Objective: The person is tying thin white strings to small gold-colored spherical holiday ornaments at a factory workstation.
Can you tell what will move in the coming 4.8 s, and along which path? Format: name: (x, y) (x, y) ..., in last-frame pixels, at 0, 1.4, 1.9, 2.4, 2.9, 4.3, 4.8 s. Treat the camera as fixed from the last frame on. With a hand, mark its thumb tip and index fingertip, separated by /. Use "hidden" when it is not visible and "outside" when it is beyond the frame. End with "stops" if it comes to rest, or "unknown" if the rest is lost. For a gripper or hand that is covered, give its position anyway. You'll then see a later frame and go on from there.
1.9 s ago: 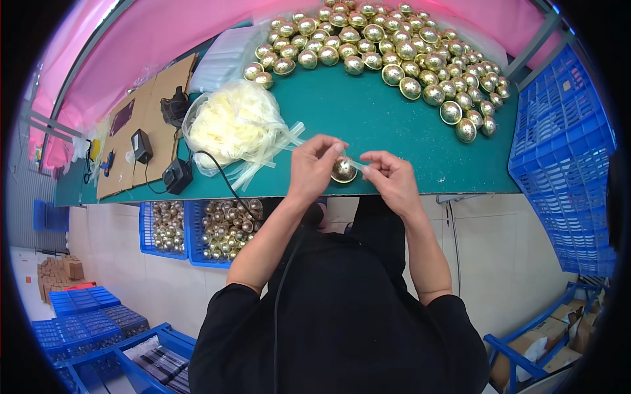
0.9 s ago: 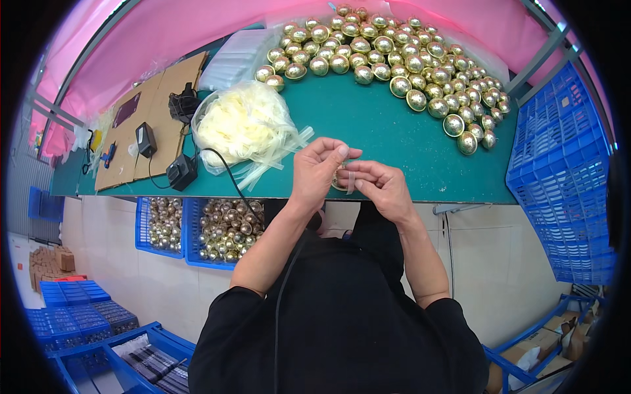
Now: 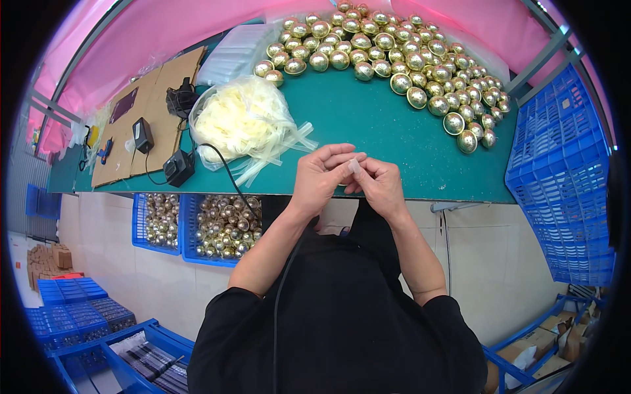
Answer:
gold ball ornament: (344, 179) (345, 177) (345, 178) (361, 166) (436, 187) (352, 187) (352, 180)
thin white ribbon: (354, 166) (357, 160) (354, 158) (375, 149) (392, 182) (359, 165) (359, 163)
left hand: (360, 159)/(360, 147) (358, 158)/(353, 146) (362, 160)/(360, 151) (371, 147)/(374, 141) (382, 186)/(388, 179) (366, 165)/(366, 167) (362, 155)/(369, 159)
right hand: (358, 163)/(354, 172) (371, 161)/(373, 151) (368, 155)/(369, 155) (399, 159)/(388, 160) (394, 184)/(393, 174) (373, 169)/(370, 170) (371, 161)/(368, 159)

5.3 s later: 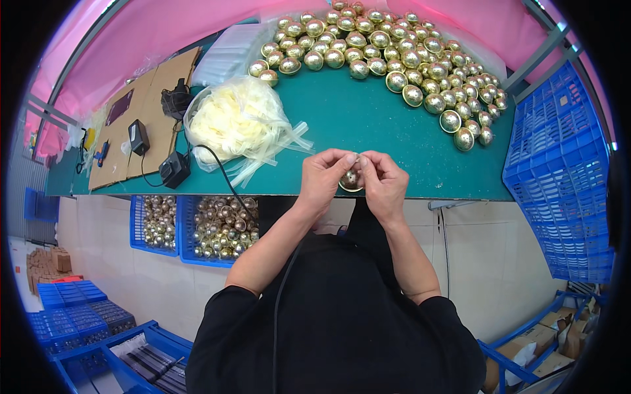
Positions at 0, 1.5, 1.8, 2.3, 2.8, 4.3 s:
gold ball ornament: (351, 179) (272, 203) hidden hidden hidden hidden
thin white ribbon: (357, 163) (261, 181) hidden hidden hidden hidden
thin white ribbon: hidden hidden hidden hidden (316, 183) (335, 174)
left hand: (360, 156)/(366, 156) (263, 189)/(267, 189) (213, 194)/(212, 191) (292, 183)/(295, 179) (317, 168)/(324, 173) (340, 168)/(340, 178)
right hand: (371, 157)/(369, 155) (330, 160)/(329, 155) (310, 150)/(310, 145) (313, 149)/(314, 148) (336, 183)/(338, 183) (350, 175)/(349, 173)

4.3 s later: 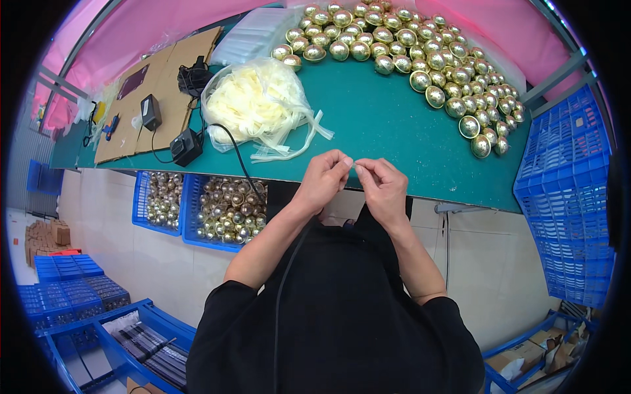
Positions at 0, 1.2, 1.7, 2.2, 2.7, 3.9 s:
gold ball ornament: (384, 64) (385, 74) (382, 126) (378, 136) (383, 154) (380, 154)
thin white ribbon: (353, 164) (393, 193) (392, 194) (392, 195) (388, 198) (390, 159)
left hand: (359, 159)/(357, 170) (396, 87)/(391, 70) (391, 133)/(393, 116) (386, 150)/(385, 124) (388, 168)/(391, 142) (377, 121)/(379, 123)
right hand: (368, 167)/(367, 165) (410, 152)/(410, 154) (411, 151)/(410, 152) (412, 151)/(411, 152) (402, 158)/(402, 156) (418, 175)/(408, 163)

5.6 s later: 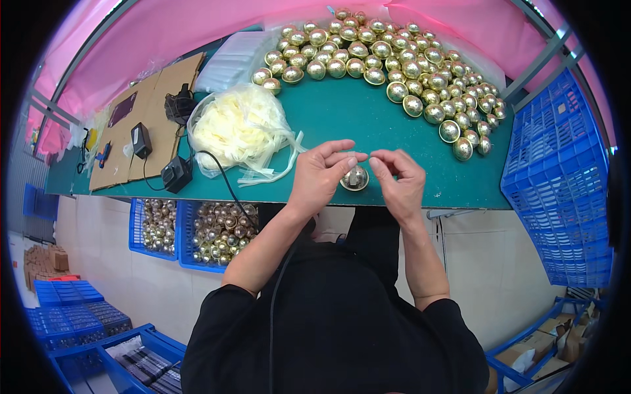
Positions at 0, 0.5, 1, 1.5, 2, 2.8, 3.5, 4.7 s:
gold ball ornament: (354, 177) (354, 180) (390, 173) (430, 165) (352, 200) (355, 181) (354, 183) (333, 207)
thin white ribbon: (355, 167) (360, 159) (383, 161) (396, 175) (365, 183) (358, 167) (362, 164) (351, 174)
left hand: (363, 159)/(360, 143) (369, 162)/(366, 141) (379, 155)/(379, 150) (386, 185)/(394, 176) (372, 179)/(376, 179) (365, 163)/(367, 165) (366, 164)/(371, 162) (350, 183)/(350, 185)
right hand: (377, 161)/(377, 158) (375, 154)/(377, 154) (403, 168)/(392, 168) (396, 181)/(389, 169) (383, 176)/(384, 175) (372, 167)/(370, 167) (374, 164)/(370, 164) (359, 173)/(358, 178)

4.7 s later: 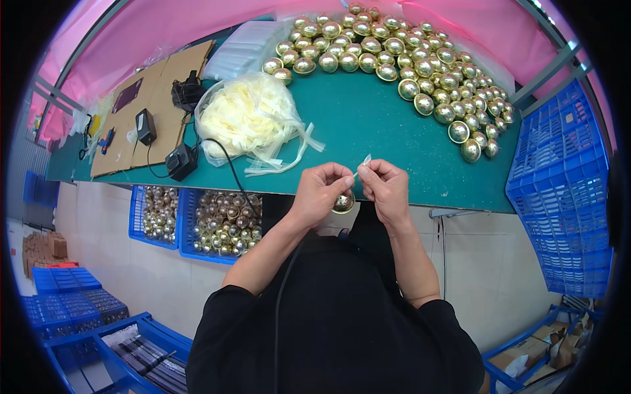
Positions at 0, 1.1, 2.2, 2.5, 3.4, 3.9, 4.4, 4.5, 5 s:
thin white ribbon: hidden hidden (331, 161) (334, 160) (334, 158) (373, 140) (388, 147) (379, 153) (373, 161)
loose bunch of white ribbons: (286, 166) (266, 172) (316, 154) (320, 152) (314, 147) (334, 163) (299, 159) stops
left hand: (360, 177)/(360, 178) (238, 192)/(239, 190) (335, 154)/(333, 154) (341, 153)/(338, 158) (340, 150)/(340, 152) (342, 163)/(339, 148) (366, 157)/(363, 145) (376, 154)/(372, 147) (379, 154)/(374, 161)
right hand: (370, 167)/(369, 173) (274, 177)/(270, 167) (345, 156)/(343, 153) (345, 158)/(344, 154) (347, 156)/(342, 156) (401, 134)/(394, 132) (406, 151)/(401, 153) (398, 157)/(393, 159) (385, 162)/(383, 158)

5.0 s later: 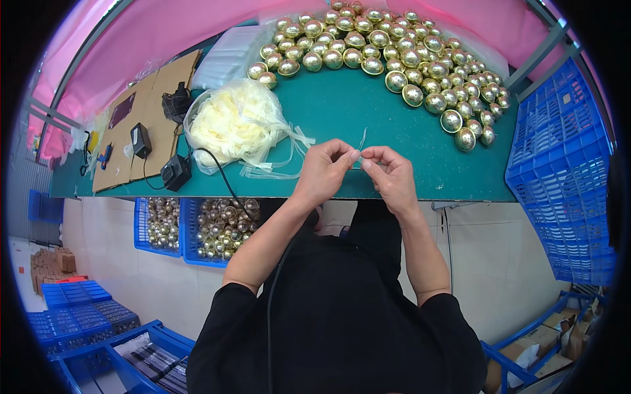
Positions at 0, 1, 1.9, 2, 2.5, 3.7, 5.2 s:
gold ball ornament: (395, 82) (395, 82) (388, 157) (388, 158) (389, 161) (377, 170) (379, 173)
thin white ribbon: (360, 159) (389, 182) (412, 165) (412, 166) (400, 155) (391, 176) (392, 155)
left hand: (365, 152)/(362, 159) (407, 98)/(407, 77) (401, 172)/(401, 142) (401, 173)/(402, 144) (404, 169)/(403, 147) (392, 138)/(393, 141) (397, 155)/(396, 138)
right hand: (372, 159)/(370, 155) (419, 150)/(418, 151) (412, 156)/(412, 156) (411, 156)/(411, 156) (412, 158)/(412, 154) (398, 166)/(390, 159) (409, 152)/(408, 145)

